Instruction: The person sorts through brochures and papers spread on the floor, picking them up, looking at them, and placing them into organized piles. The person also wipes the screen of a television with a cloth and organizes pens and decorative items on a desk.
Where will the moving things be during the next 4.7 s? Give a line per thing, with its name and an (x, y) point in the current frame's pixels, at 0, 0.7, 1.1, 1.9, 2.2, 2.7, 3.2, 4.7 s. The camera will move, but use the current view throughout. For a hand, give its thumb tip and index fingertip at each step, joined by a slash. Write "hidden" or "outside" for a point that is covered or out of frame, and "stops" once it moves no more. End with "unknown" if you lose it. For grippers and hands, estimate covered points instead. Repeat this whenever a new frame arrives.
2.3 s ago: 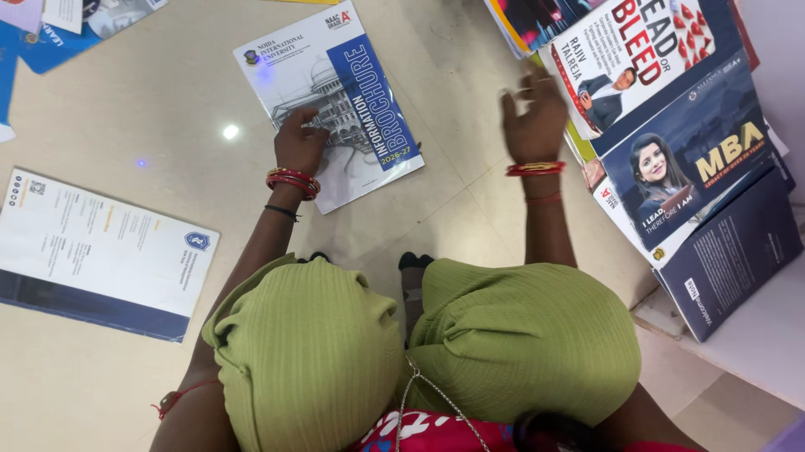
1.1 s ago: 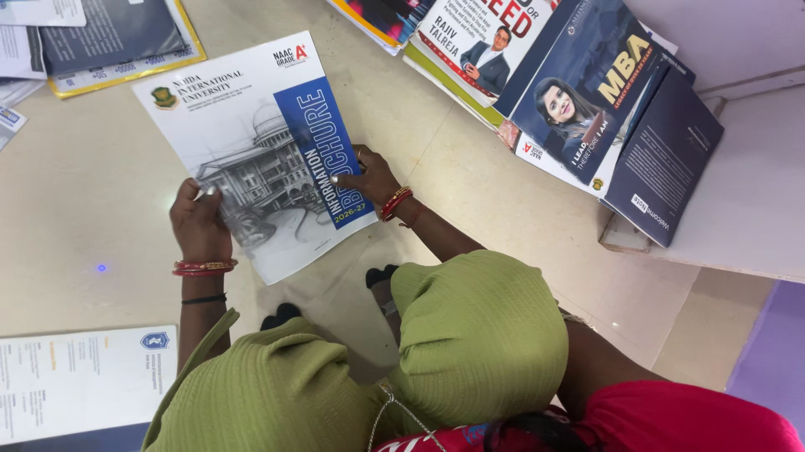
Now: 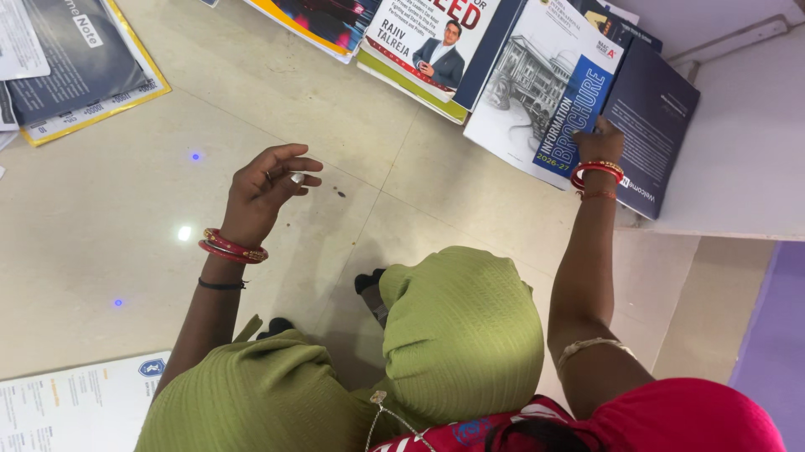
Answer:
Noida University information brochure: (543, 90) (487, 112) stops
white and navy booklet: (76, 412) (76, 412) (76, 412) (58, 428) (62, 417) outside (204, 171) (528, 95)
left hand: (295, 177)/(303, 148) (221, 200)/(221, 174) (150, 215)/(147, 202) (62, 411)/outside (59, 439)/outside outside (133, 187)/(113, 169) (364, 203)/(375, 173)
right hand: (573, 135)/(584, 123) (554, 108)/(569, 114) (395, 93)/(404, 52) (228, 251)/(196, 228) (230, 263)/(200, 240) (221, 254)/(216, 187) (295, 218)/(298, 177) (560, 154)/(576, 140)

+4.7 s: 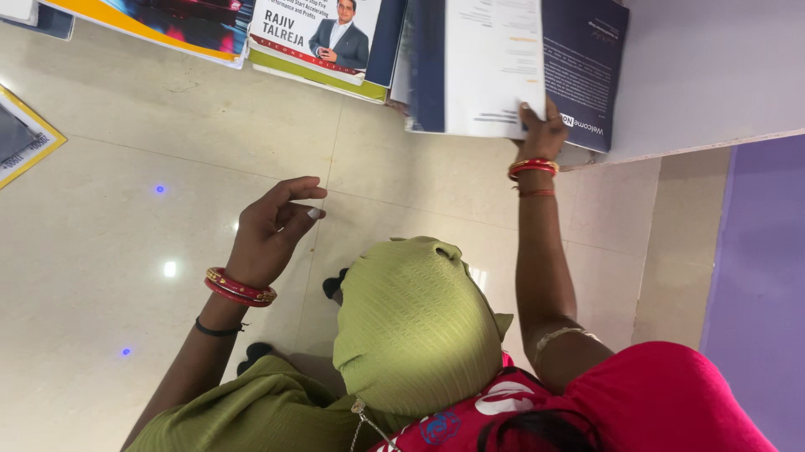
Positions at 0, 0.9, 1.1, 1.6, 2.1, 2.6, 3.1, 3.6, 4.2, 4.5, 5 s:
white and navy booklet: (478, 50) (574, 60) (581, 56) (550, 108) (550, 108) (550, 108) (550, 108) hidden hidden hidden hidden
left hand: (312, 216)/(316, 181) (302, 214)/(306, 180) (305, 212)/(306, 178) (273, 226)/(267, 192) (115, 288)/(93, 248) (65, 303)/(41, 267) (52, 303)/(34, 270) outside (8, 279)/outside (52, 267)/outside (69, 270)/outside
right hand: (523, 109)/(539, 90) (592, 124)/(624, 115) (552, 107)/(576, 91) (270, 126)/(229, 63) outside outside outside outside outside (77, 236)/(7, 215) (86, 237)/(20, 220)

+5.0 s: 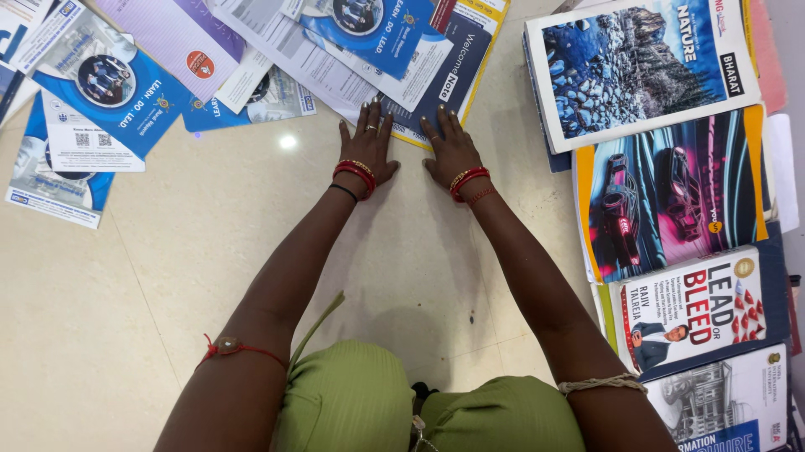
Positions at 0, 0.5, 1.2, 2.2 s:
left hand: (397, 165)/(387, 110) (396, 174)/(388, 123) (340, 278)/(329, 243) (303, 313)/(318, 265)
right hand: (426, 165)/(425, 119) (445, 272)/(458, 232) (453, 324)/(474, 270) (454, 331)/(483, 255)

